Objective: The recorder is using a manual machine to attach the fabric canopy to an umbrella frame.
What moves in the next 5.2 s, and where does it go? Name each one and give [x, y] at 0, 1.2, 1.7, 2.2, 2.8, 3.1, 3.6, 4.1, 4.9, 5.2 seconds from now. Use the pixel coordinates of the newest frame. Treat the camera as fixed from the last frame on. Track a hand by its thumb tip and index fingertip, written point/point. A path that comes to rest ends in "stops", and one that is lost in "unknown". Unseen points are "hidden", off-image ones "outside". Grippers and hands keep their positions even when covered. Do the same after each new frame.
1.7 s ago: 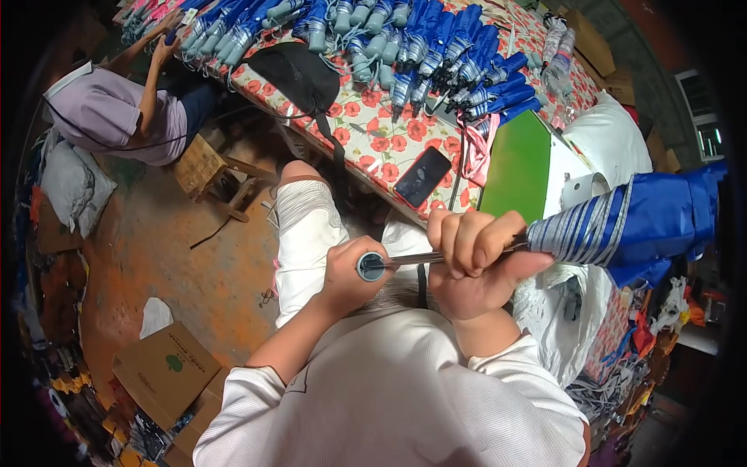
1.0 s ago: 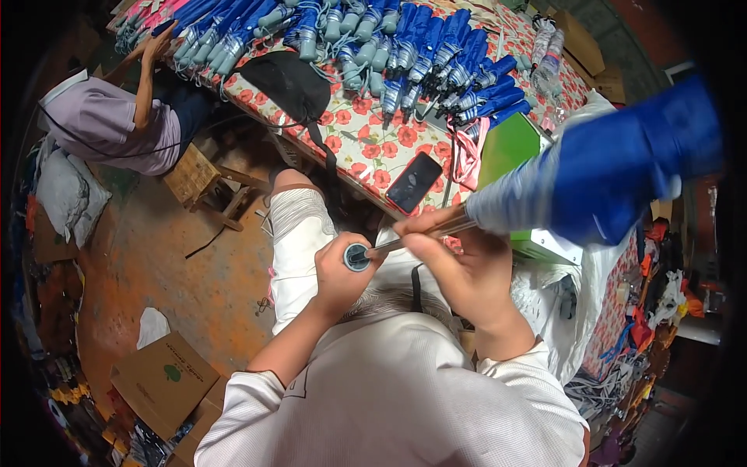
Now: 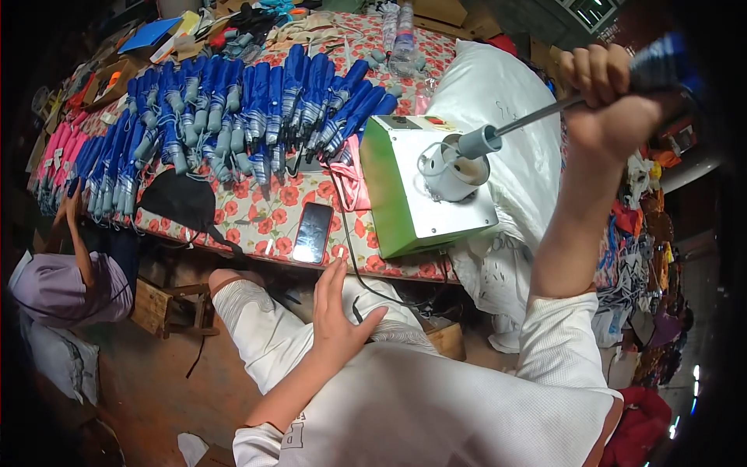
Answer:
blue folding umbrella with silver trim: [648, 72] [433, 126] [217, 201] hidden hidden hidden hidden hidden hidden hidden
grey-blue umbrella handle: [479, 142] [321, 308] [255, 281] hidden hidden hidden hidden hidden hidden hidden
blue folding umbrella with silver trim: [260, 162] [260, 162] [260, 162] [260, 162] [260, 162] [260, 162] [260, 162] [257, 200] [398, 143] [398, 235]
grey-blue umbrella handle: hidden hidden hidden hidden hidden [491, 274] [255, 320] [257, 331] [262, 328] [266, 322]
left hand: [380, 309]/[346, 264] [333, 312]/[320, 298] [278, 287]/[273, 282] [206, 233]/[190, 216] [274, 307]/[270, 296] [298, 311]/[293, 298] [278, 319]/[269, 311] [274, 322]/[267, 323] [275, 319]/[263, 318] [288, 315]/[273, 313]
right hand: [656, 64]/[626, 92] [414, 181]/[351, 230] [300, 321]/[294, 292] [458, 289]/[466, 296] [495, 214]/[505, 206] [480, 275]/[492, 265] [250, 219]/[268, 216] [266, 252]/[263, 250] [362, 200]/[311, 238] [368, 290]/[314, 310]

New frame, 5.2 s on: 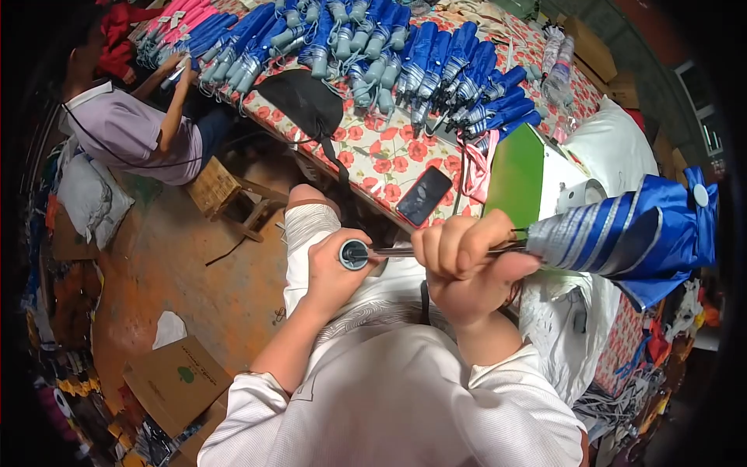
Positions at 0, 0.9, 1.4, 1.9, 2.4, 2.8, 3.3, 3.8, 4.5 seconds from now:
blue folding umbrella with silver trim: [595, 236] [587, 260] [573, 206] [618, 223] [588, 258] [617, 236] [716, 282] [702, 175] [640, 158]
grey-blue umbrella handle: [354, 253] [363, 267] [360, 253] [389, 289] [397, 275] [417, 267] [576, 238] [608, 206] [438, 256]
left hand: [378, 258]/[367, 249] [382, 264]/[376, 256] [382, 252]/[373, 244] [402, 300]/[400, 287] [410, 281]/[405, 275] [432, 271]/[425, 262] [529, 304]/[537, 238] [425, 209]/[408, 179] [451, 273]/[442, 245]
right hand: [547, 268]/[472, 264] [550, 275]/[461, 297] [442, 224]/[444, 217] [482, 261]/[476, 252] [449, 266]/[460, 253] [499, 290]/[511, 246] unknown

